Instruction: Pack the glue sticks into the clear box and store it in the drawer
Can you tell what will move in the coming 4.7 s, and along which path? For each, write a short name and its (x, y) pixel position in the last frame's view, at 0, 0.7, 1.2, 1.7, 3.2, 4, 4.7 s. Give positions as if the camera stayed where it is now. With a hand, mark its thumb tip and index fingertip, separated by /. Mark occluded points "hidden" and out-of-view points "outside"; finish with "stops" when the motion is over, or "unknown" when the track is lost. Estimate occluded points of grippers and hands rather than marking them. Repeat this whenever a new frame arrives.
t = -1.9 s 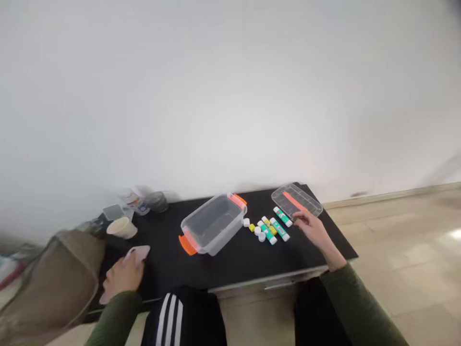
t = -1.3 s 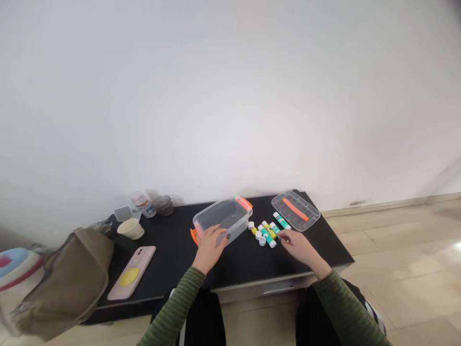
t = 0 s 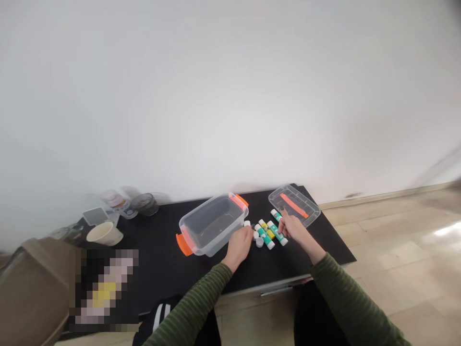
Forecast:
green and white glue stick: (277, 233) (273, 229) (269, 232) (264, 238) (267, 232) (271, 220) (272, 221)
white glue stick cap: (259, 242) (258, 244) (253, 238) (247, 235) (255, 230) (269, 218) (270, 218)
white glue stick cap: (256, 235) hidden hidden hidden hidden (252, 236) (243, 230)
left hand: (252, 229)/(253, 242) (258, 249)/(261, 241) (258, 243)/(255, 236) (253, 238)/(252, 230) (255, 237)/(252, 225) (252, 242)/(253, 237) (242, 228)/(244, 227)
right hand: (280, 211)/(281, 234) (277, 235)/(279, 233) (272, 239)/(270, 235) (271, 249)/(265, 240) (272, 240)/(266, 235) (268, 230)/(270, 229) (264, 242)/(266, 242)

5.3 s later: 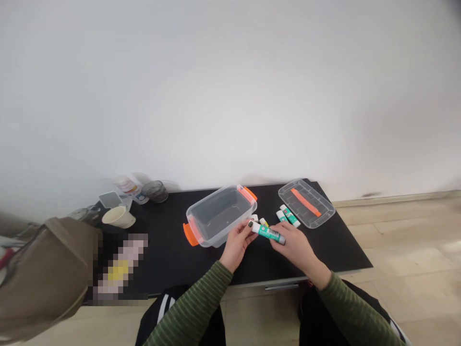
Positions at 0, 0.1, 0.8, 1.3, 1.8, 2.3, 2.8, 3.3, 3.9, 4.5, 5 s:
green and white glue stick: (270, 234) (271, 234) (271, 238) (279, 221) stops
yellow glue stick: (264, 223) (264, 223) (264, 223) (264, 223) (266, 224) (267, 225) (264, 236) (265, 234) (271, 243) (270, 230) (272, 237)
white glue stick cap: (255, 227) (258, 228) (265, 230) (275, 215) (270, 218) stops
white glue stick cap: (254, 217) (254, 217) (254, 217) (254, 217) (254, 217) (254, 217) (254, 217) (254, 217) (254, 217) (255, 224) (256, 230)
yellow glue stick cap: hidden hidden hidden (254, 229) (253, 231) (257, 230) (252, 225) (254, 227) (260, 229) (262, 223) (263, 224)
left hand: (252, 224)/(254, 221) (253, 225)/(256, 222) (258, 227)/(260, 221) (254, 235)/(256, 226) (255, 233)/(259, 230) (256, 230)/(256, 223) (251, 225)/(251, 223) (255, 228)/(254, 224) (262, 228)/(263, 226) (249, 234)/(258, 221) (253, 234)/(258, 230)
right hand: (274, 239)/(269, 231) (274, 239)/(269, 230) (272, 243)/(268, 240) (279, 228)/(281, 225) (269, 228)/(271, 227) (269, 230)/(272, 232) (269, 240)/(267, 237) (268, 240)/(265, 238) (268, 240)/(266, 244) (270, 233)/(272, 230) (290, 213)/(288, 215)

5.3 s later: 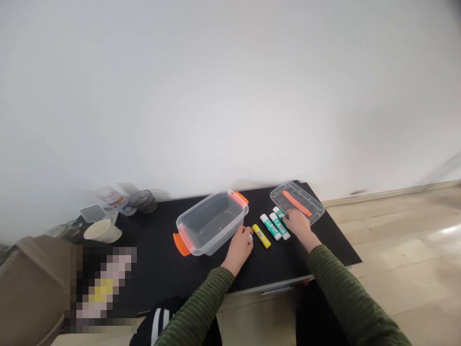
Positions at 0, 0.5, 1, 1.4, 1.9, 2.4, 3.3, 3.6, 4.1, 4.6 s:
clear plastic box with orange latches: (211, 223) (211, 223) (211, 223) (211, 223) (211, 223) (211, 223) (217, 229) (224, 243) stops
green and white glue stick: (279, 226) (279, 226) (279, 226) (279, 226) (279, 226) (279, 226) (279, 226) (279, 226) (279, 226) (268, 235)
green and white glue stick: (280, 214) (280, 215) (263, 230) (265, 232) (265, 235) (260, 239) (223, 242) (205, 249) (200, 256) (197, 258)
white glue stick cap: (273, 216) (273, 216) (273, 216) (273, 216) (273, 216) (273, 216) (273, 216) (273, 216) (273, 216) (262, 224)
white glue stick cap: (250, 237) (250, 234) (248, 226) (250, 228) (250, 231) (249, 235) (224, 223) (206, 233) (200, 241) (197, 242)
left hand: (249, 242)/(254, 236) (254, 236)/(254, 233) (245, 224)/(250, 226) (247, 226)/(249, 227) (251, 231)/(253, 228) (252, 236)/(254, 230) (189, 238)/(187, 231) (192, 251)/(190, 238) (195, 249)/(194, 235) (194, 246)/(193, 235)
right hand: (285, 217)/(286, 217) (284, 218)/(286, 217) (268, 235)/(265, 231) (269, 239)/(264, 230) (269, 239)/(261, 232) (265, 246)/(260, 237) (232, 243)/(231, 234) (210, 254)/(213, 247) (222, 230)/(221, 231) (272, 221)/(271, 219)

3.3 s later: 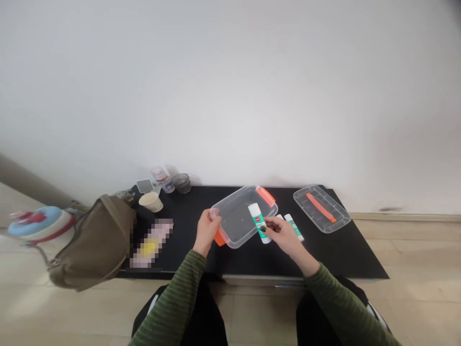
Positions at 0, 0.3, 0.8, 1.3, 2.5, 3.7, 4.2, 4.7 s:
clear plastic box with orange latches: (243, 216) (249, 229) (251, 229) (249, 227) (254, 229) (252, 226) (255, 228) (258, 229)
green and white glue stick: (295, 228) (295, 228) (295, 228) (295, 228) (251, 227) (245, 230) (247, 230) (250, 231)
green and white glue stick: (288, 223) (288, 223) (288, 223) (288, 223) (288, 223) (292, 233) (297, 220) (265, 219)
green and white glue stick: (259, 223) (238, 227) (233, 234) (233, 233) (236, 233) (236, 233) (239, 234) (243, 235)
white glue stick cap: (288, 218) (288, 218) (288, 218) (288, 218) (247, 217) (238, 220) (241, 221) (245, 222)
white glue stick cap: (254, 210) (235, 217) (229, 223) (228, 223) (232, 222) (231, 223) (234, 224) (238, 224)
left hand: (220, 218)/(218, 212) (223, 229)/(222, 218) (226, 228)/(225, 216) (225, 225)/(224, 216) (231, 228)/(230, 217) (229, 224)/(226, 216) (232, 225)/(230, 217) (236, 225)/(235, 217)
right hand: (260, 228)/(258, 222) (237, 235)/(239, 230) (248, 218)/(247, 218) (294, 219)/(293, 217) (249, 229)/(251, 221) (286, 226)/(288, 226) (295, 219)/(298, 221) (265, 222)/(266, 221)

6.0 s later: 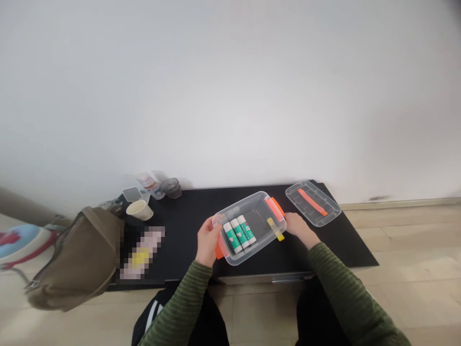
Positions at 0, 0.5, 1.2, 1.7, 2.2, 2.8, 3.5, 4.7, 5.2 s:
clear plastic box with orange latches: (249, 228) (249, 228) (260, 234) (260, 234) (260, 230) (261, 227) (265, 231) stops
clear lid with orange handle: (313, 203) (313, 203) (313, 203) (313, 203) (313, 201) (306, 197) hidden (267, 224) (267, 224)
green and white glue stick: (240, 234) (239, 234) (249, 233) (248, 234) (249, 234) (250, 233) (253, 235) stops
green and white glue stick: (247, 230) (247, 230) (257, 231) (255, 232) (257, 232) (258, 232) (262, 234) (262, 236) (270, 235)
green and white glue stick: (232, 237) (232, 237) (240, 236) (240, 237) (241, 236) (242, 235) (246, 236) stops
yellow glue stick: (275, 229) (285, 218) (265, 230) (262, 231) (268, 230) (269, 231) (272, 233) (275, 234) (277, 234)
white glue stick cap: (234, 223) (234, 223) (245, 223) (244, 223) (245, 223) (248, 222) hidden hidden hidden
white glue stick cap: (227, 227) (227, 227) (236, 225) (237, 225) (238, 225) (240, 224) hidden hidden hidden
yellow glue stick cap: (270, 221) (283, 210) (262, 222) (258, 222) (265, 221) (266, 222) hidden hidden hidden
left hand: (224, 224)/(222, 217) (224, 225)/(222, 217) (233, 228)/(234, 217) (234, 227)/(235, 217) (235, 221)/(235, 213) (237, 216)/(237, 210) (242, 213)/(243, 209) (237, 215)/(231, 208) (242, 227)/(241, 220)
right hand: (280, 221)/(282, 220) (284, 216)/(288, 215) (266, 229)/(268, 228) (271, 217)/(267, 217) (310, 220)/(309, 218) (317, 204)/(315, 201) unknown

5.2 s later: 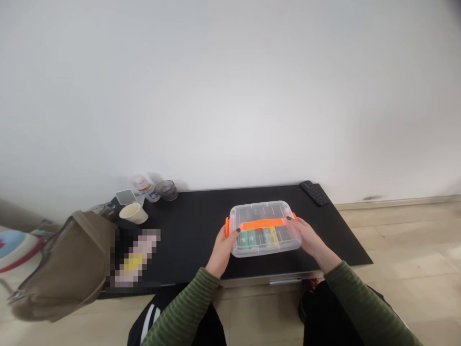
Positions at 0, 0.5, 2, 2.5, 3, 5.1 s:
clear plastic box with orange latches: (264, 233) (264, 232) (264, 232) (263, 232) (264, 233) (256, 296)
clear lid with orange handle: (264, 225) (264, 225) (264, 224) (264, 223) (265, 224) (258, 289)
green and white glue stick: (252, 238) (252, 238) (252, 237) (250, 236) (252, 237) (253, 302)
green and white glue stick: (268, 236) (268, 236) (268, 235) (261, 234) (264, 235) (260, 301)
green and white glue stick: (244, 239) (244, 239) (243, 238) (244, 237) (245, 237) (246, 303)
yellow glue stick: (274, 235) (275, 236) (275, 234) (275, 233) (272, 236) (266, 302)
light gray drawer: (286, 279) (286, 279) (286, 279) (286, 277) (294, 311) (293, 344)
right hand: (288, 219)/(287, 220) (288, 219)/(286, 211) (307, 257)/(303, 252) (280, 280)/(284, 281) (278, 330)/(283, 328) (294, 307)/(287, 292)

